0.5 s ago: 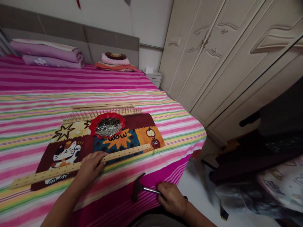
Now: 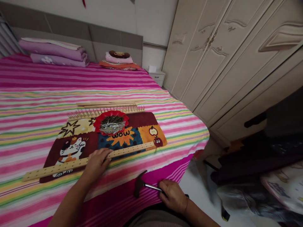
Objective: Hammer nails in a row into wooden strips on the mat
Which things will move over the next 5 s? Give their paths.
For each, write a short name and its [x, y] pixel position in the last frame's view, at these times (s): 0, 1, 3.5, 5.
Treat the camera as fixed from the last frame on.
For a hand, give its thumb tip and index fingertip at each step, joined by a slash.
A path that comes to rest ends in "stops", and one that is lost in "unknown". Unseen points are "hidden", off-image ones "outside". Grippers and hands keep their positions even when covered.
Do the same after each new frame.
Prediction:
claw hammer: [150, 186] [150, 187] hidden [179, 151]
wooden strip with dotted holes: [92, 160] [107, 159] [111, 154] [111, 154]
metal nail: hidden hidden [116, 120] [151, 142]
left hand: [109, 157]/[112, 152] [110, 159]/[115, 152] [117, 121]/[116, 122] [150, 142]/[150, 143]

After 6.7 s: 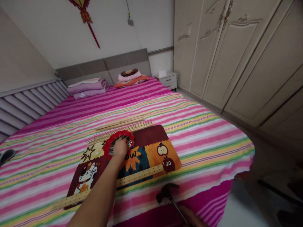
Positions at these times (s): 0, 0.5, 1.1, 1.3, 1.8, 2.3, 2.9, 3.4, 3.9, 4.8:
claw hammer: [178, 206] [176, 205] [178, 208] [178, 208] [179, 209] [174, 181] [171, 189] [171, 206] [171, 206] [173, 208]
metal nail: hidden [119, 136] [150, 164] [153, 167] [153, 167] [152, 169] [149, 172] hidden hidden hidden
metal nail: hidden hidden hidden hidden hidden hidden hidden hidden [118, 145] [144, 167]
left hand: [127, 142]/[129, 143] [120, 137]/[121, 136] [153, 165]/[149, 163] [155, 166]/[151, 166] [153, 166]/[152, 166] [153, 168]/[153, 170] [152, 169]/[154, 171] [118, 154]/[120, 152] [117, 147]/[120, 147] [146, 167]/[145, 165]

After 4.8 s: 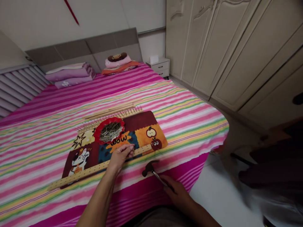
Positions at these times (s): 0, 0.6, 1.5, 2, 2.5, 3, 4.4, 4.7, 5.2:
claw hammer: [159, 177] [159, 177] [145, 151] [153, 180] stops
metal nail: hidden hidden hidden hidden hidden [115, 131] [111, 146] [113, 150] [115, 145]
left hand: [134, 146]/[134, 146] [138, 148]/[137, 147] [137, 150]/[138, 153] [118, 141]/[120, 139] [116, 132]/[116, 132] [115, 132]/[115, 133] [111, 147]/[110, 147] [112, 151]/[112, 152] [117, 148]/[116, 148]
right hand: [165, 187]/[158, 177] [165, 187]/[158, 176] [156, 162]/[146, 150] [159, 187]/[151, 179] stops

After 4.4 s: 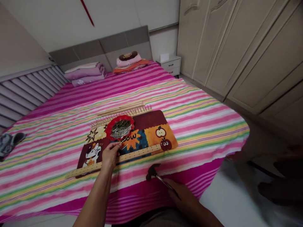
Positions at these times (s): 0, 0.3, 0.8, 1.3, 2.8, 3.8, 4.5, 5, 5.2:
claw hammer: [161, 180] [161, 179] [162, 179] [162, 180] [150, 153] [161, 175] stops
metal nail: [122, 143] [123, 146] [126, 142] [139, 148] [142, 150] hidden hidden hidden hidden
metal nail: hidden hidden hidden hidden hidden [126, 147] [136, 148] stops
left hand: [121, 143]/[120, 143] [122, 147]/[122, 148] [127, 144]/[126, 145] [140, 148]/[139, 147] [142, 150]/[144, 153] [125, 147]/[127, 144] [135, 149]/[137, 147] stops
right hand: [168, 190]/[160, 180] [169, 190]/[160, 180] [169, 190]/[160, 179] [168, 189]/[159, 179] [161, 168]/[152, 154] [167, 184]/[161, 174] stops

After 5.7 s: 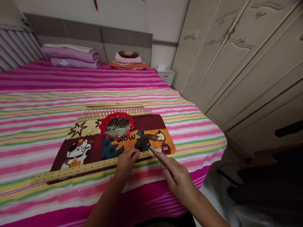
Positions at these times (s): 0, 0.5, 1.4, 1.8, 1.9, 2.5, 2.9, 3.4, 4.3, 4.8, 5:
claw hammer: [155, 153] [157, 178] [156, 183] [155, 182] [156, 183] [156, 183] [156, 184] [156, 183] [155, 161] [149, 161] [154, 179]
metal nail: hidden hidden [118, 129] [117, 145] [116, 152] [119, 164] [130, 151] [133, 151] [134, 154] stops
left hand: [139, 152]/[140, 155] [138, 153]/[140, 153] [118, 128]/[118, 130] [115, 146]/[114, 148] [111, 155]/[110, 159] [119, 167]/[119, 169] [132, 152]/[130, 151] [134, 151]/[132, 150] [133, 154]/[135, 155] stops
right hand: [164, 167]/[156, 152] [167, 190]/[159, 177] [163, 192]/[156, 182] [164, 193]/[156, 183] [164, 193]/[156, 183] [164, 193]/[156, 182] [164, 192]/[156, 183] [164, 193]/[156, 183] [164, 176]/[157, 162] [161, 175]/[151, 160] [165, 190]/[155, 176]

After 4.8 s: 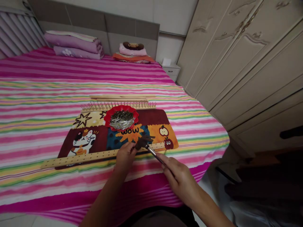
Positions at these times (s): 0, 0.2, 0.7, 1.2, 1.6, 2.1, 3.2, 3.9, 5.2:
claw hammer: [154, 154] [158, 171] [156, 173] [156, 174] [156, 175] [157, 176] [157, 176] [155, 153] [158, 179]
metal nail: hidden hidden hidden hidden [127, 127] [124, 142] [132, 145] [132, 147] hidden
left hand: [136, 147]/[138, 149] [137, 146]/[139, 148] [121, 128]/[123, 127] [124, 123]/[125, 125] [128, 128]/[125, 128] [124, 143]/[121, 140] [133, 146]/[132, 146] [132, 148]/[134, 149] [125, 138]/[124, 142]
right hand: [165, 167]/[156, 153] [169, 182]/[158, 168] [164, 183]/[157, 174] [165, 184]/[157, 174] [165, 184]/[157, 175] [165, 183]/[157, 175] [165, 183]/[158, 175] [165, 166]/[157, 152] [165, 186]/[157, 177]

